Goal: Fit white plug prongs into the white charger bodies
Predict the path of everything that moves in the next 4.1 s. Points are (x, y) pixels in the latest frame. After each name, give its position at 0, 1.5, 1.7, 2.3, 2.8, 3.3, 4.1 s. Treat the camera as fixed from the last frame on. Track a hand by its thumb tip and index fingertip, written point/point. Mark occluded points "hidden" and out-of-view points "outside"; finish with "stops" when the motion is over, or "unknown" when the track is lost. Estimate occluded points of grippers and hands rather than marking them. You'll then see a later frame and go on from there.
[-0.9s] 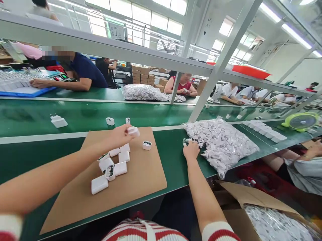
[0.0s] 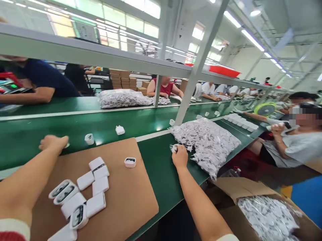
white charger body: hidden (115, 216) (119, 207) (107, 214) stops
white charger body: (89, 139) (120, 193) (127, 187) (153, 203) (150, 192) (150, 192) (149, 197)
white plug prong insert: hidden (177, 147) (173, 155) (155, 184) (151, 199) (149, 197) (145, 199)
right hand: (176, 151)/(175, 146) (175, 146)/(178, 143) (173, 155)/(171, 153) (155, 186)/(156, 176) (148, 204)/(153, 185) (146, 199)/(147, 190) (149, 199)/(148, 208)

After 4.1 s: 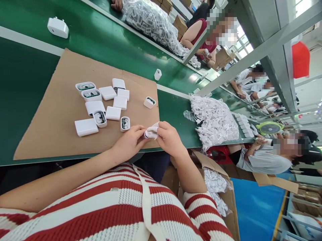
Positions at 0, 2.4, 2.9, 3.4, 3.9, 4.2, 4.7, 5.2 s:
white charger body: (147, 134) (147, 160) (152, 150) (151, 156) (124, 161) (59, 42) outside outside
white plug prong insert: (153, 131) (153, 162) (161, 156) (157, 161) (142, 165) (29, 20) outside outside
left hand: (149, 138)/(153, 135) (154, 162)/(148, 158) (161, 138)/(154, 145) (158, 147)/(149, 154) (128, 165)/(135, 155) (77, 56)/(71, 50) unknown
right hand: (157, 133)/(154, 138) (149, 171)/(154, 170) (154, 156)/(153, 160) (149, 165)/(153, 167) (153, 181)/(143, 168) (181, 108)/(184, 106) (186, 115)/(191, 116) (185, 117)/(191, 117)

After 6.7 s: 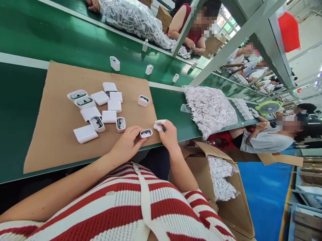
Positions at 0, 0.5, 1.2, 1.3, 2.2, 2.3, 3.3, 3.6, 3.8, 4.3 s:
white charger body: (146, 133) (144, 133) (141, 136) (142, 137) (139, 136) (140, 135) (140, 135) (142, 148) (157, 152) (188, 178)
white plug prong insert: (158, 127) (157, 127) (152, 131) (152, 131) (146, 135) (147, 135) (145, 135) (148, 145) (156, 147) (168, 154)
left hand: (146, 138)/(147, 132) (145, 137)/(147, 132) (150, 146)/(147, 129) (148, 147)/(148, 129) (145, 140)/(143, 140) (145, 140)/(143, 140) (142, 139)/(144, 136) (139, 148)/(143, 142) (144, 149)/(149, 145) (156, 158)/(163, 154)
right hand: (157, 125)/(156, 122) (157, 126)/(157, 121) (151, 129)/(154, 124) (151, 129)/(153, 124) (149, 136)/(142, 138) (150, 137)/(142, 138) (142, 136)/(140, 130) (143, 148)/(143, 142) (152, 148)/(153, 142) (162, 160)/(169, 154)

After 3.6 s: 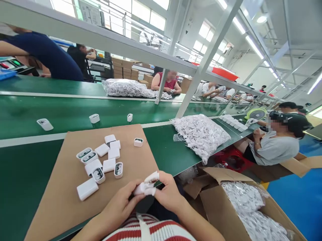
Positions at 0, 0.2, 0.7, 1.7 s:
white charger body: (140, 189) (146, 186) (153, 190) (116, 176)
white plug prong insert: (149, 185) (154, 185) (162, 189) (125, 169)
left hand: (143, 192)/(146, 184) (146, 190)/(150, 185) (152, 195)/(158, 190) (115, 177)/(122, 169)
right hand: (144, 190)/(144, 183) (152, 187)/(151, 181) (158, 196)/(162, 188) (115, 190)/(120, 164)

